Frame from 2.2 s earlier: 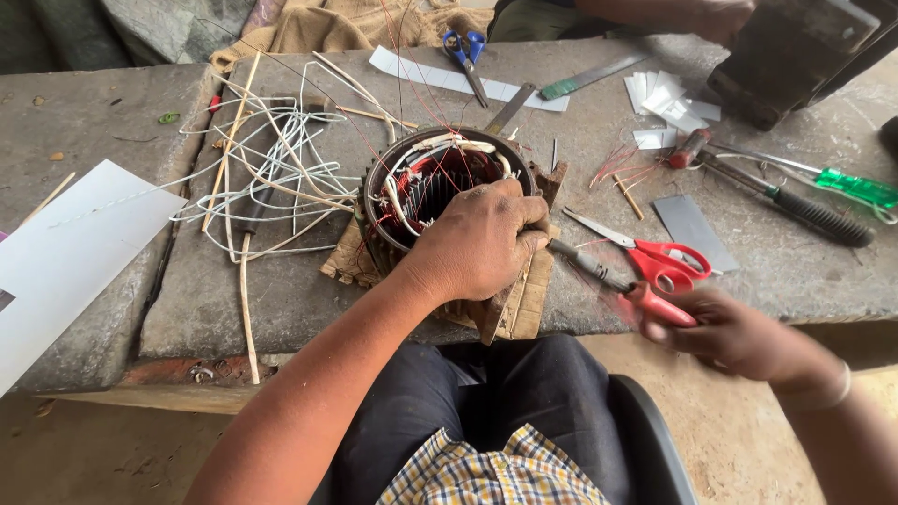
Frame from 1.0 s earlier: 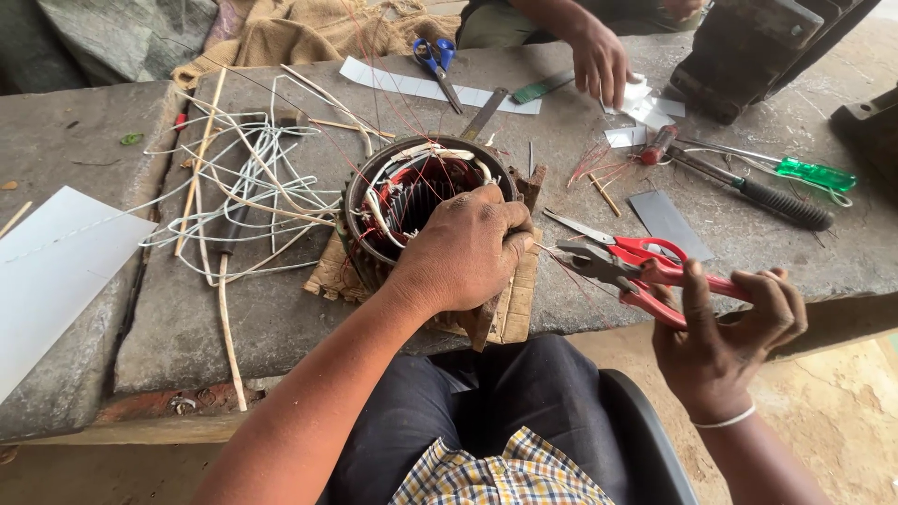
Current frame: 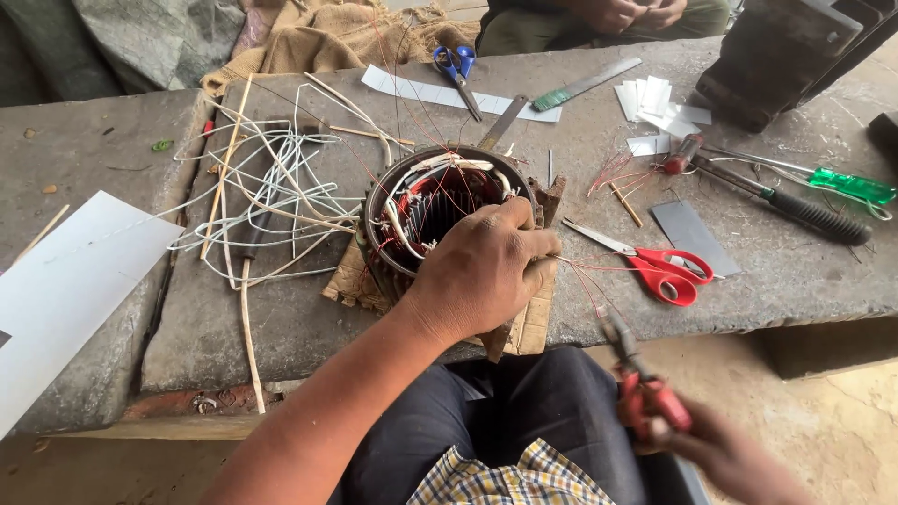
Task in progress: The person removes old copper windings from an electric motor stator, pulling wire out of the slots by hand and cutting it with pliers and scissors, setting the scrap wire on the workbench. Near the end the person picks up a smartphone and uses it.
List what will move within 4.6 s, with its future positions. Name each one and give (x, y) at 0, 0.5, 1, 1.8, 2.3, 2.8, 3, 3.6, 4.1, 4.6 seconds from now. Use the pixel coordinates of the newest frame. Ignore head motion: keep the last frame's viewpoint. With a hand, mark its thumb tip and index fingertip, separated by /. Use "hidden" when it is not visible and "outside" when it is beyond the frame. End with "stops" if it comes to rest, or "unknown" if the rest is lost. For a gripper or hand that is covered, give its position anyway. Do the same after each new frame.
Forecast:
red-handled pliers: (634, 376) (569, 318) (568, 289) (579, 321) (586, 384) (601, 383) (602, 375) (614, 369) (612, 376) (660, 273)
bunch of copper wire ends: (586, 276) (583, 221) hidden hidden hidden (556, 229) (566, 247) (614, 162) (634, 182) (634, 182)
left hand: (552, 267)/(549, 249) (553, 246)/(549, 231) (547, 254)/(542, 239) (607, 241)/(600, 236) (601, 255)/(611, 267) (608, 247)/(607, 243) (612, 251)/(615, 240) (667, 168)/(649, 150) (644, 182)/(637, 173) (547, 246)/(541, 232)
right hand: (646, 426)/(630, 387) (555, 374)/(549, 349) (553, 341)/(546, 317) (560, 337)/(553, 322) (605, 432)/(559, 370) (627, 413)/(562, 380) (618, 402)/(570, 371) (627, 397)/(578, 370) (618, 417)/(603, 366) (693, 305)/(689, 247)

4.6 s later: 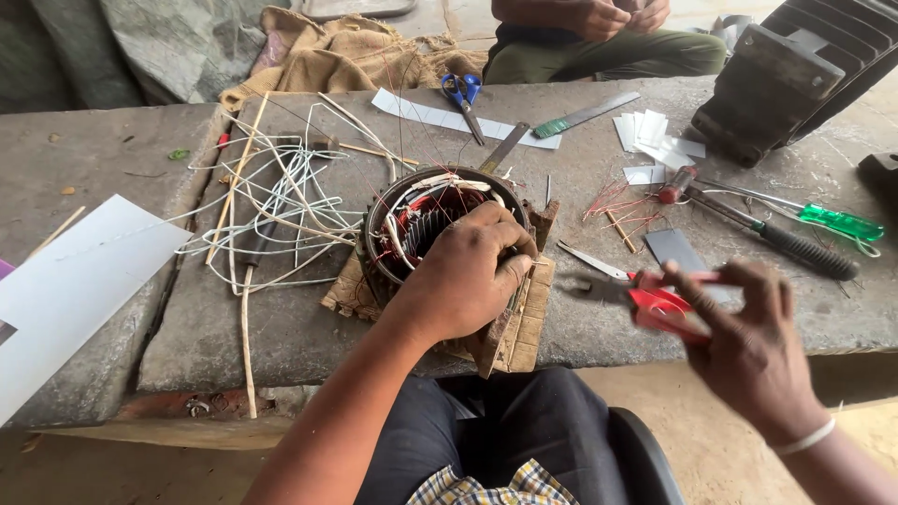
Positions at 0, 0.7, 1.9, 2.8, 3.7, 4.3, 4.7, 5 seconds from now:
red-handled pliers: (643, 295) (628, 270) (634, 280) (640, 281) (638, 286) (625, 322) (636, 286) (629, 286)
right hand: (674, 328)/(669, 270) (672, 286)/(652, 241) (685, 307)/(668, 249) (680, 309)/(678, 254) (685, 323)/(676, 257) (689, 391)/(630, 349) (688, 314)/(678, 258) (684, 316)/(661, 266)

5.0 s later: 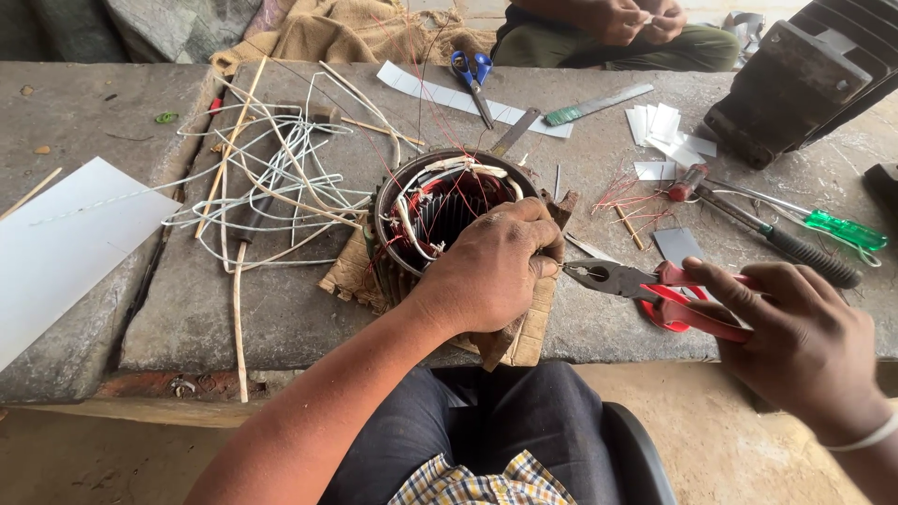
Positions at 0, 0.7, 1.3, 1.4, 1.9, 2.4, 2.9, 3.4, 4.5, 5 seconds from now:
red-handled pliers: (652, 285) (657, 285) (702, 301) (744, 275) (741, 292) stops
red-handled scissors: (647, 283) (647, 283) (647, 283) (647, 283) (645, 290) (752, 314) (704, 438) (663, 397) (695, 292) (695, 292)
long white insulation sleeve: hidden hidden hidden hidden hidden (662, 294) (672, 293) (709, 304) (659, 277) (659, 277)
short white insulation sleeve piece: hidden hidden hidden hidden hidden hidden hidden (648, 304) hidden (565, 268)
left hand: (557, 268)/(550, 259) (554, 263)/(552, 258) (547, 269)/(553, 252) (550, 276)/(553, 256) (559, 400)/(573, 388) (563, 434)/(572, 418) (625, 281)/(629, 269) (637, 298)/(637, 283) (638, 363)/(638, 339) (553, 269)/(572, 240)
right hand: (708, 319)/(690, 266) (724, 309)/(713, 255) (728, 344)/(707, 326) (736, 320)/(742, 295) (667, 304)/(667, 283) (750, 312)/(733, 307) (731, 478)/(678, 454) (684, 431)/(649, 425) (656, 377)/(652, 332) (591, 282)/(586, 269)

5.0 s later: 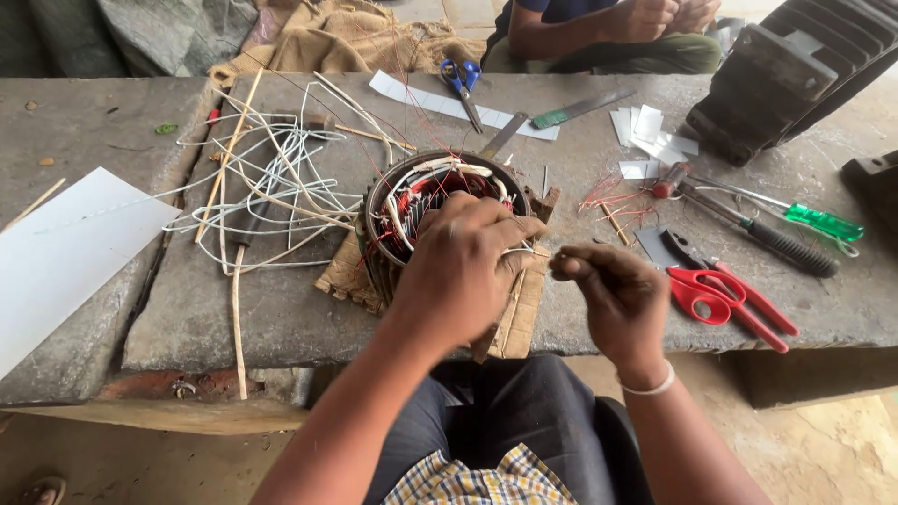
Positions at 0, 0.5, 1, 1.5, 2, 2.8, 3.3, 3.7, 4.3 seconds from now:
short white insulation sleeve piece: (544, 255) (545, 254) (544, 254) (543, 252) (528, 242) (517, 233) (509, 229) (499, 222) (496, 226)
left hand: (529, 253)/(545, 225) (524, 256)/(536, 241) (526, 255)/(534, 243) (523, 259)/(535, 243) (520, 248)/(526, 219) (506, 241)/(496, 241) (511, 244)/(498, 228) (497, 237)/(485, 216) (498, 240)/(482, 219)
right hand: (569, 267)/(564, 255) (556, 265)/(552, 250) (554, 264)/(549, 250) (554, 265)/(551, 250) (536, 261)/(535, 246) (539, 243)/(507, 224) (527, 235)/(517, 225) (515, 224)/(510, 213) (513, 226)/(519, 215)

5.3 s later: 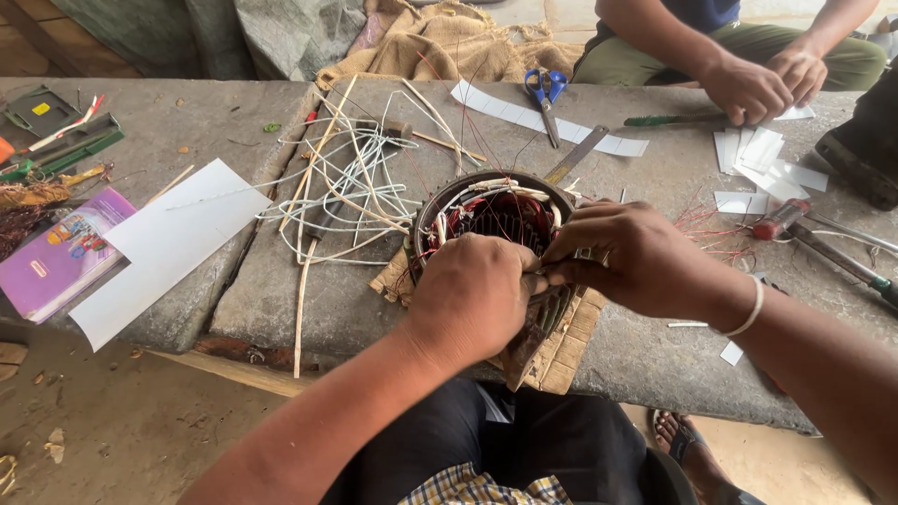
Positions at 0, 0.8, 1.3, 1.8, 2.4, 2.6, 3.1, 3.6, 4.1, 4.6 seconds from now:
left hand: (534, 274)/(525, 281) (540, 279)/(538, 268) (548, 273)/(536, 278) (549, 282)/(540, 272) (543, 279)/(538, 272) (558, 268)/(550, 266) (555, 270)/(545, 263) (567, 272)/(549, 263) (564, 272)/(550, 259) (574, 267)/(553, 266)
right hand: (556, 278)/(551, 264) (555, 278)/(563, 266) (559, 273)/(564, 261) (565, 276)/(567, 262) (558, 277)/(565, 267) (563, 272)/(569, 261) (566, 266)/(567, 254) (568, 268)/(572, 257) (573, 263)/(571, 253) (578, 261)/(575, 253)

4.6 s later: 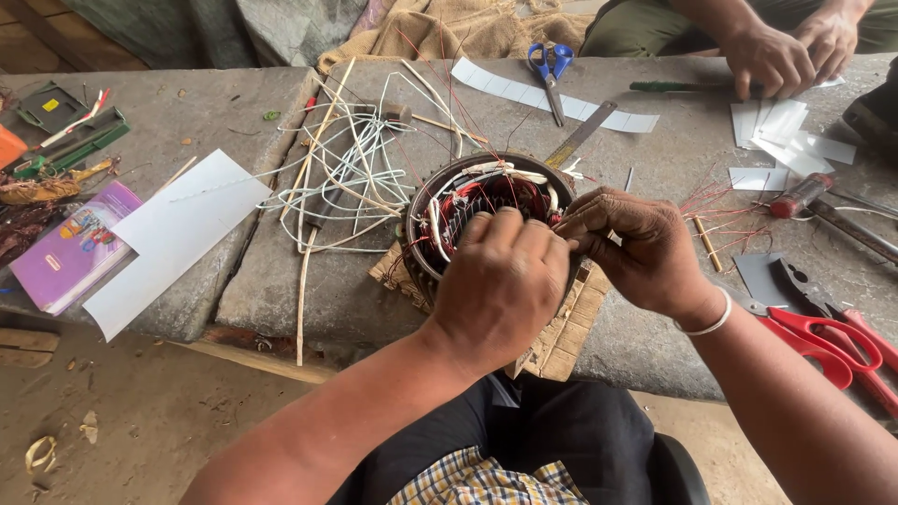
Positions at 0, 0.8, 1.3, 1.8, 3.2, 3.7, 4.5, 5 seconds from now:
brown cardboard piece: (490, 289) (490, 289) (490, 289) (490, 289) (504, 331) stops
short white insulation sleeve piece: hidden (521, 248) (485, 262) (475, 253) (423, 259) stops
left hand: (563, 251)/(542, 250) (500, 271)/(511, 243) (440, 263)/(458, 260) (421, 284)/(415, 279) (437, 209)/(419, 168) (336, 128)/(332, 125) (443, 283)/(458, 291) (63, 488)/(141, 464)
right hand: (571, 244)/(567, 236) (554, 243)/(544, 231) (493, 311)/(496, 249) (461, 331)/(483, 235) (607, 285)/(660, 247) (572, 413)/(605, 387) (570, 406)/(601, 382) (542, 410)/(571, 390)

